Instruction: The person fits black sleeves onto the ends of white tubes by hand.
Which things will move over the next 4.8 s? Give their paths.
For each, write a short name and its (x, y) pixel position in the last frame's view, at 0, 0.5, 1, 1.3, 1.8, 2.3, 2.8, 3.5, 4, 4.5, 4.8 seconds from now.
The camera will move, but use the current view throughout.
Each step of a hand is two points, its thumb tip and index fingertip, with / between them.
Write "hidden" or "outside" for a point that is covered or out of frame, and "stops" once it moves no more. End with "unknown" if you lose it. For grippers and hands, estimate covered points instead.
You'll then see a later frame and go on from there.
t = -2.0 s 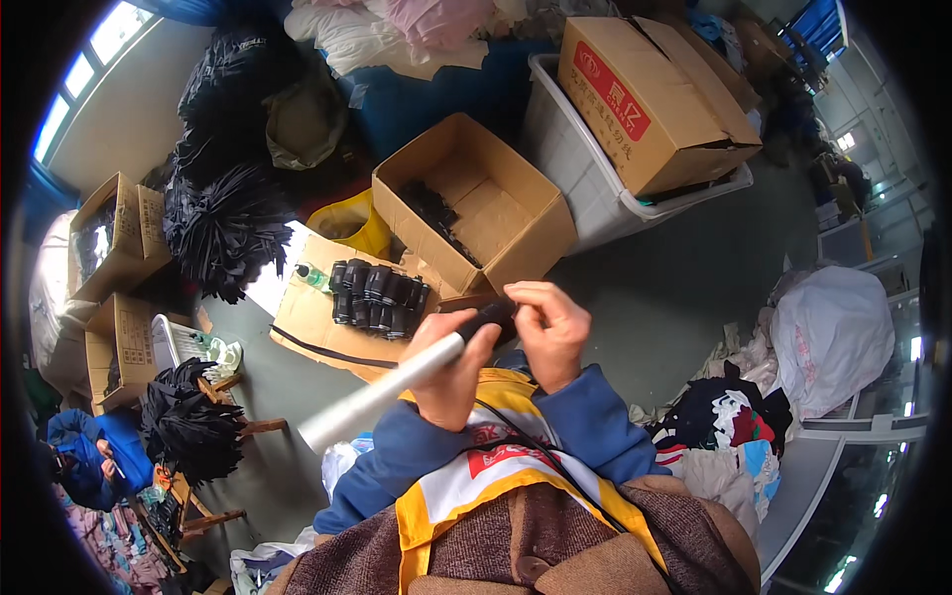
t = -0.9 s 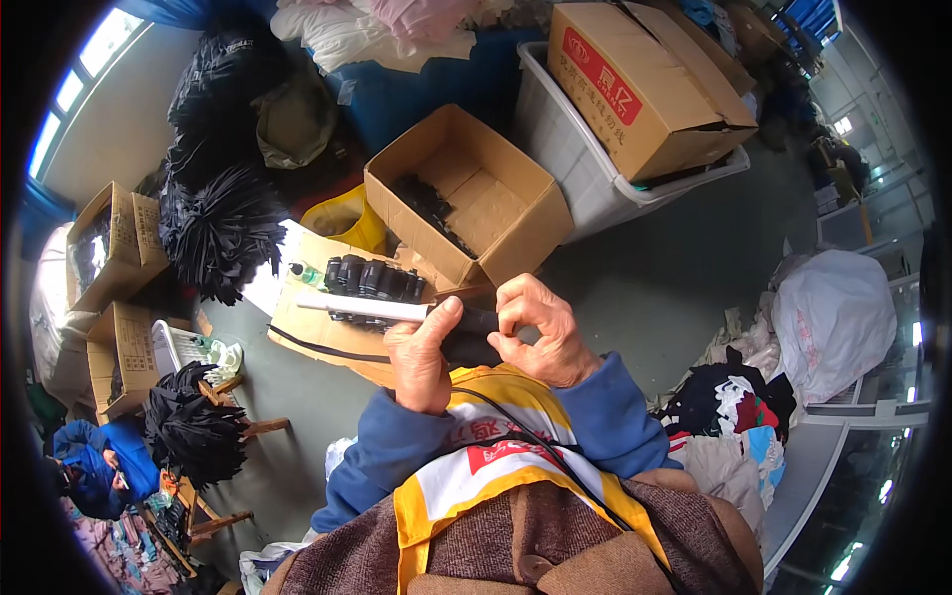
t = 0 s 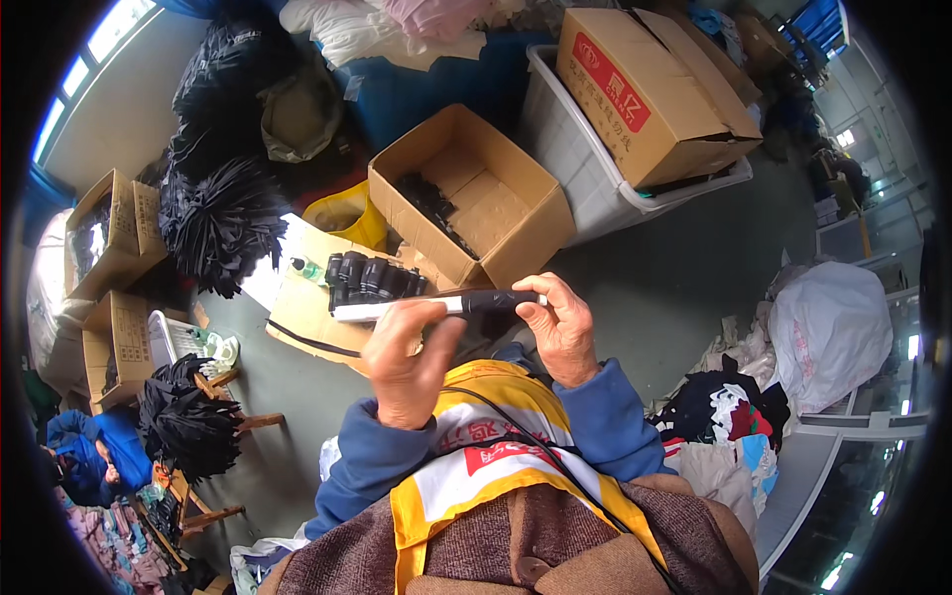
white tube: (434, 306) (484, 332) (477, 362) (469, 368) (464, 379) (462, 358) (462, 355) (476, 327) (458, 329) (428, 307) (431, 304)
black fabric sleeve: (497, 305) (503, 323) (502, 334) (500, 337) (498, 343) (493, 320) (494, 329) (497, 331) (507, 315) stops
left hand: (450, 321)/(443, 306) (495, 340)/(491, 314) (483, 335)/(492, 324) (475, 334)/(491, 326) (471, 341)/(487, 333) (473, 321)/(482, 315) (477, 326)/(483, 320) (481, 330)/(477, 311) (469, 335)/(462, 319) (498, 317)/(493, 299) (491, 315)/(490, 307)
right hand: (515, 303)/(523, 289) (522, 311)/(515, 297) (522, 301)/(511, 291) (515, 301)/(509, 285) (516, 311)/(497, 289) (517, 293)/(503, 279) (505, 309)/(505, 305) (495, 304)/(493, 307) (523, 288)/(519, 290) (530, 289)/(522, 291) (530, 292)/(525, 288)

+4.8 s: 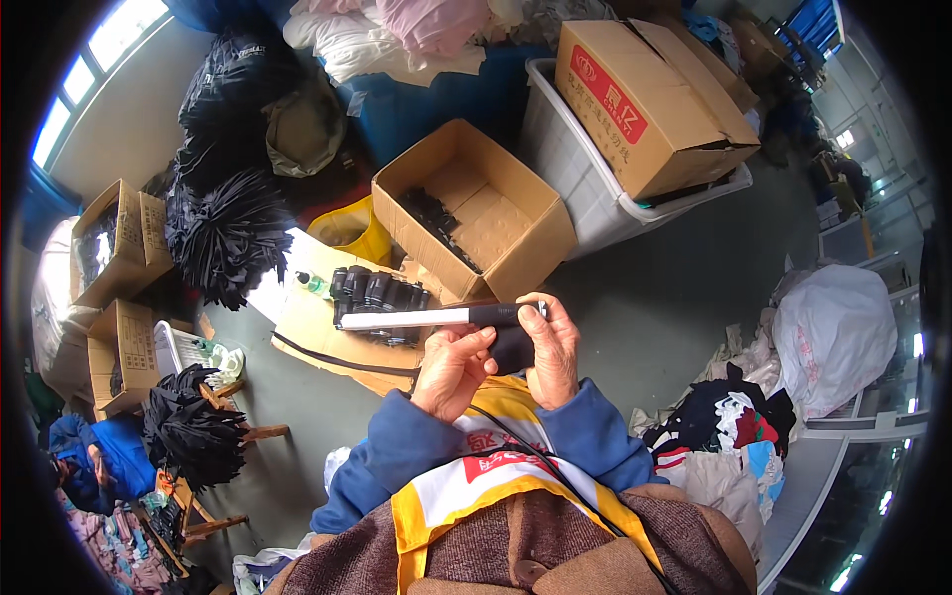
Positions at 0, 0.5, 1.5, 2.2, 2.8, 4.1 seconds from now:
white tube: (431, 318) (422, 316) (421, 317) (414, 327) (413, 330) (404, 316)
black fabric sleeve: (504, 326) (495, 321) (493, 319) (489, 325) (488, 327) (479, 328)
left hand: (490, 329)/(489, 320) (478, 323)/(480, 307) (483, 321)/(482, 308) (483, 330)/(477, 308) (486, 329)/(479, 313) (456, 316)/(460, 311)
right hand: (528, 305)/(523, 301) (518, 316)/(513, 299) (506, 316)/(514, 301) (508, 315)/(509, 297) (498, 322)/(499, 313) (532, 306)/(544, 320)

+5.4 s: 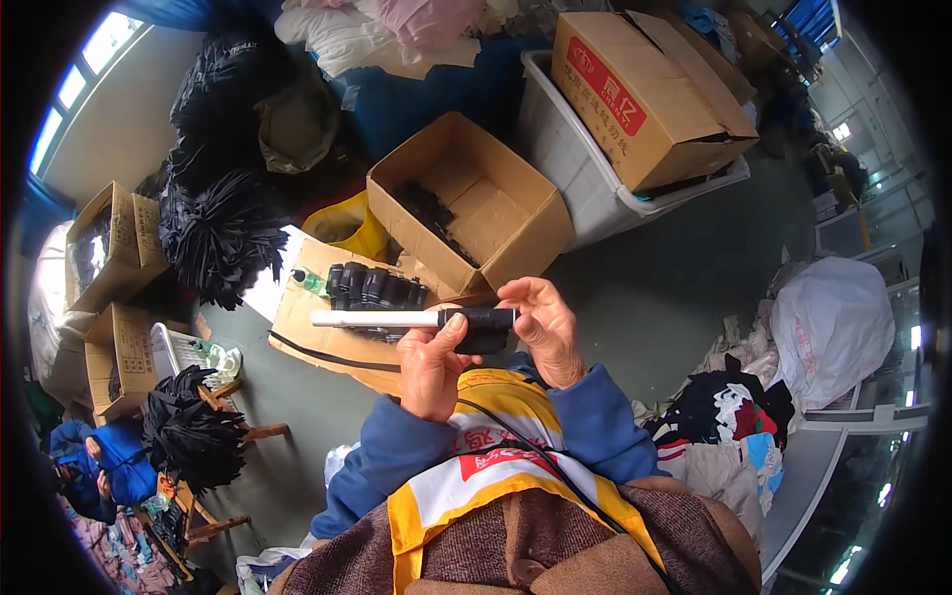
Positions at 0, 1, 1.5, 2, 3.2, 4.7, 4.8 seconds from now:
left hand: (456, 314)/(462, 313) (454, 320)/(445, 309) (456, 322)/(456, 308) (476, 331)/(474, 311) (465, 325)/(459, 308) (477, 332)/(464, 309) (477, 331)/(467, 311)
right hand: (514, 326)/(514, 287) (470, 318)/(472, 304) (481, 305)/(487, 296) (488, 307)/(492, 304) (495, 315)/(503, 292) (494, 321)/(492, 308) (491, 320)/(492, 311)

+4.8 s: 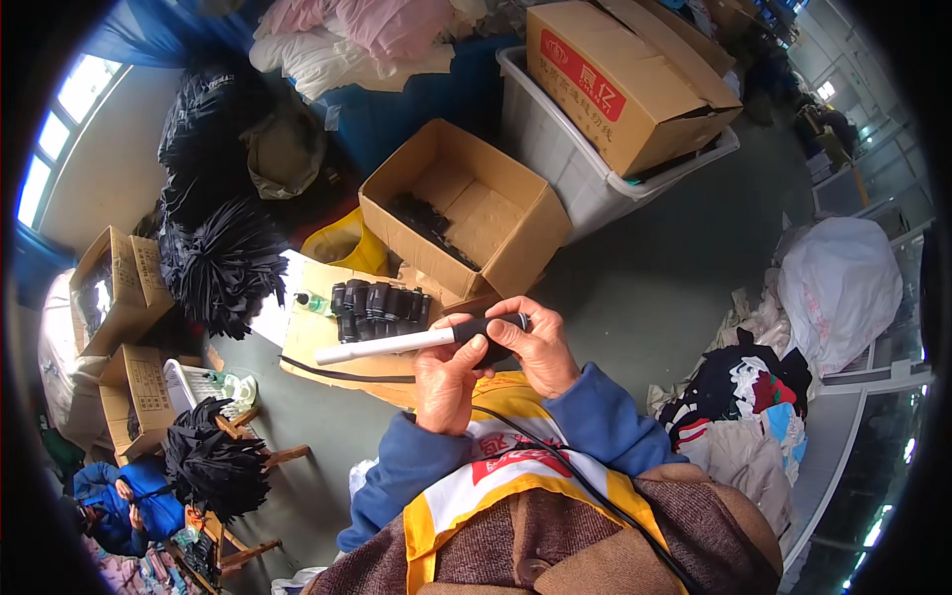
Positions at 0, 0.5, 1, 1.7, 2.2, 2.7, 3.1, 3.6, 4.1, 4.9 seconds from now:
left hand: (479, 337)/(467, 318) (463, 332)/(459, 317) (465, 334)/(460, 319) (471, 336)/(469, 319) (469, 336)/(458, 317) (468, 337)/(461, 324) (467, 345)/(440, 323) (481, 352)/(468, 335) (486, 345)/(472, 324) (483, 346)/(467, 325)
right hand: (491, 324)/(492, 315) (512, 315)/(505, 292) (508, 324)/(504, 293) (487, 321)/(485, 316) (487, 326)/(488, 315) (499, 326)/(495, 313) (492, 327)/(495, 318) (499, 324)/(501, 317) (497, 330)/(508, 308) (498, 321)/(498, 315)

